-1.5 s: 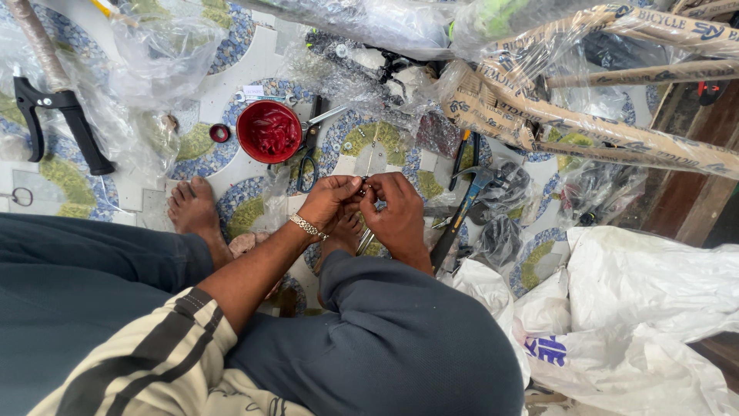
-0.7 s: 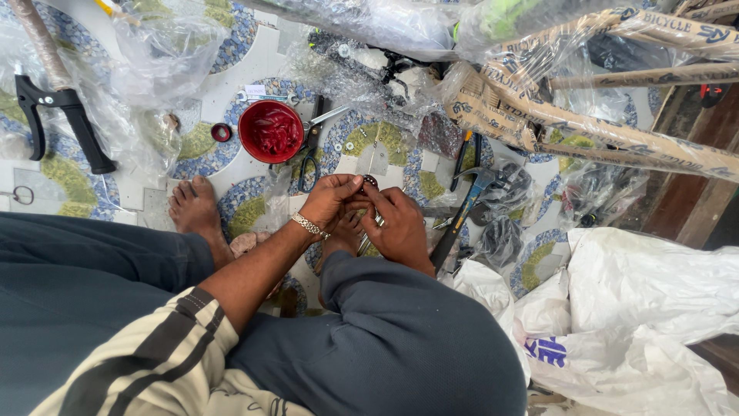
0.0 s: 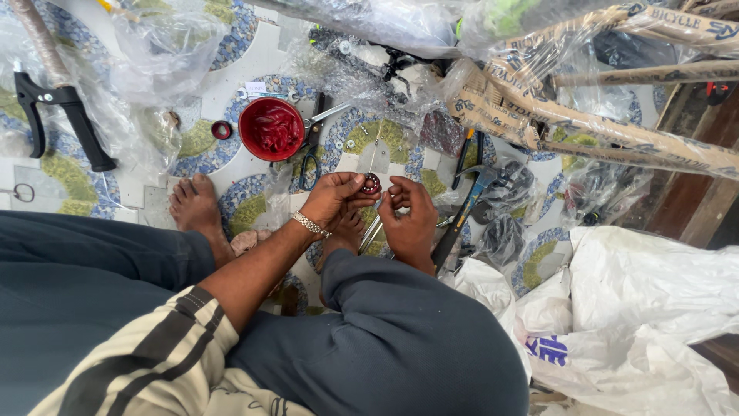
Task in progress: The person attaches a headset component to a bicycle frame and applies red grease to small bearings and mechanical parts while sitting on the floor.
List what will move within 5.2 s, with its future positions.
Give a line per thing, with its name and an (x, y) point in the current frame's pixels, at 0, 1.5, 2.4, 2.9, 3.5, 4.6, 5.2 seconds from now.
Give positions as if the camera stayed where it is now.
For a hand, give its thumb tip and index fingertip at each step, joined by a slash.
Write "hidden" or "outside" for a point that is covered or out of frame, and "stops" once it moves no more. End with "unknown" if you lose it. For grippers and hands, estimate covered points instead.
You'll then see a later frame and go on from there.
bearing cup with ring of steel balls: (369, 184) (372, 185) (373, 189) (373, 193) (367, 194) (336, 179) (336, 179)
left hand: (361, 175)/(372, 182) (365, 179)/(374, 184) (361, 181)/(371, 187) (364, 187)/(372, 190) (357, 185)/(357, 187) (236, 141)/(218, 115) (241, 193)/(229, 176)
right hand: (385, 196)/(392, 178) (380, 198)/(388, 185) (382, 203)/(386, 180) (379, 194)/(382, 186) (358, 211)/(370, 182) (361, 196)/(373, 178) (406, 148)/(415, 121)

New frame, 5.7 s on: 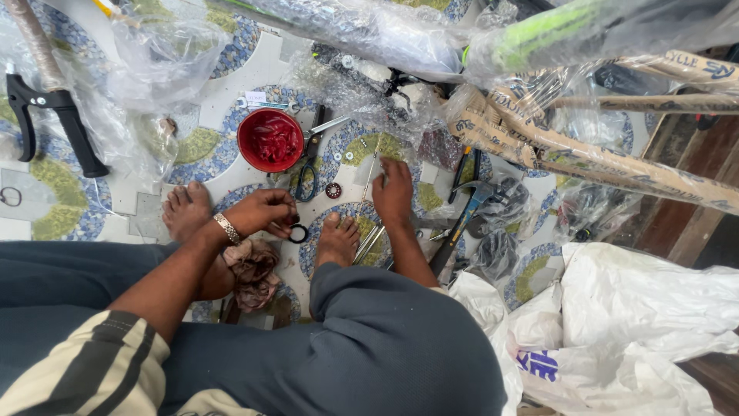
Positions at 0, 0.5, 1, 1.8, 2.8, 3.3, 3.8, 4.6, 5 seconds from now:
dark bearing cup with red grease: hidden (309, 209) (314, 210) (313, 211) (326, 197) (333, 198) (346, 194) (352, 205) (345, 200)
left hand: (291, 209)/(293, 213) (303, 198)/(306, 201) (307, 199)/(309, 203) (306, 199)/(310, 203) (316, 187)/(323, 193) (324, 189)/(331, 193) (337, 186)/(345, 191) (343, 196)/(350, 202) (336, 192)/(345, 198)
right hand: (382, 165)/(386, 147) (391, 156)/(402, 136) (396, 153)/(401, 126) (386, 156)/(377, 131) (379, 163)/(379, 154) (385, 157)/(388, 150) (380, 188)/(385, 182) (358, 209)/(357, 202) (390, 174)/(395, 168)

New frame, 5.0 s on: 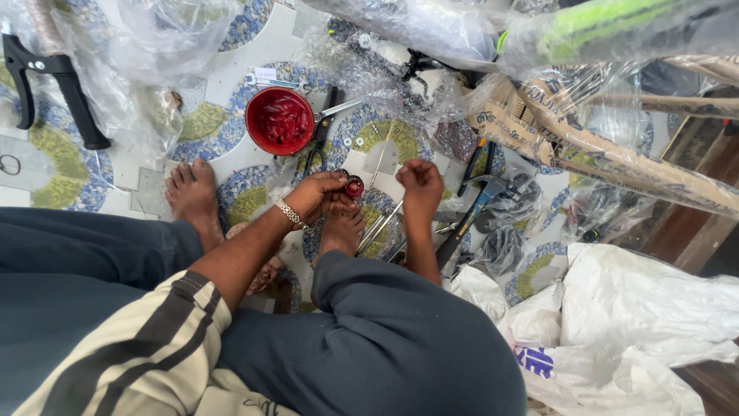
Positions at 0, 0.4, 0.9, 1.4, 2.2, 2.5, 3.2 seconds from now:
right hand: (401, 163)/(406, 156) (390, 135)/(397, 117) (400, 144)/(402, 137) (388, 152)/(389, 145) (361, 191)/(367, 177) (358, 195)/(364, 182) (388, 166)/(388, 158)

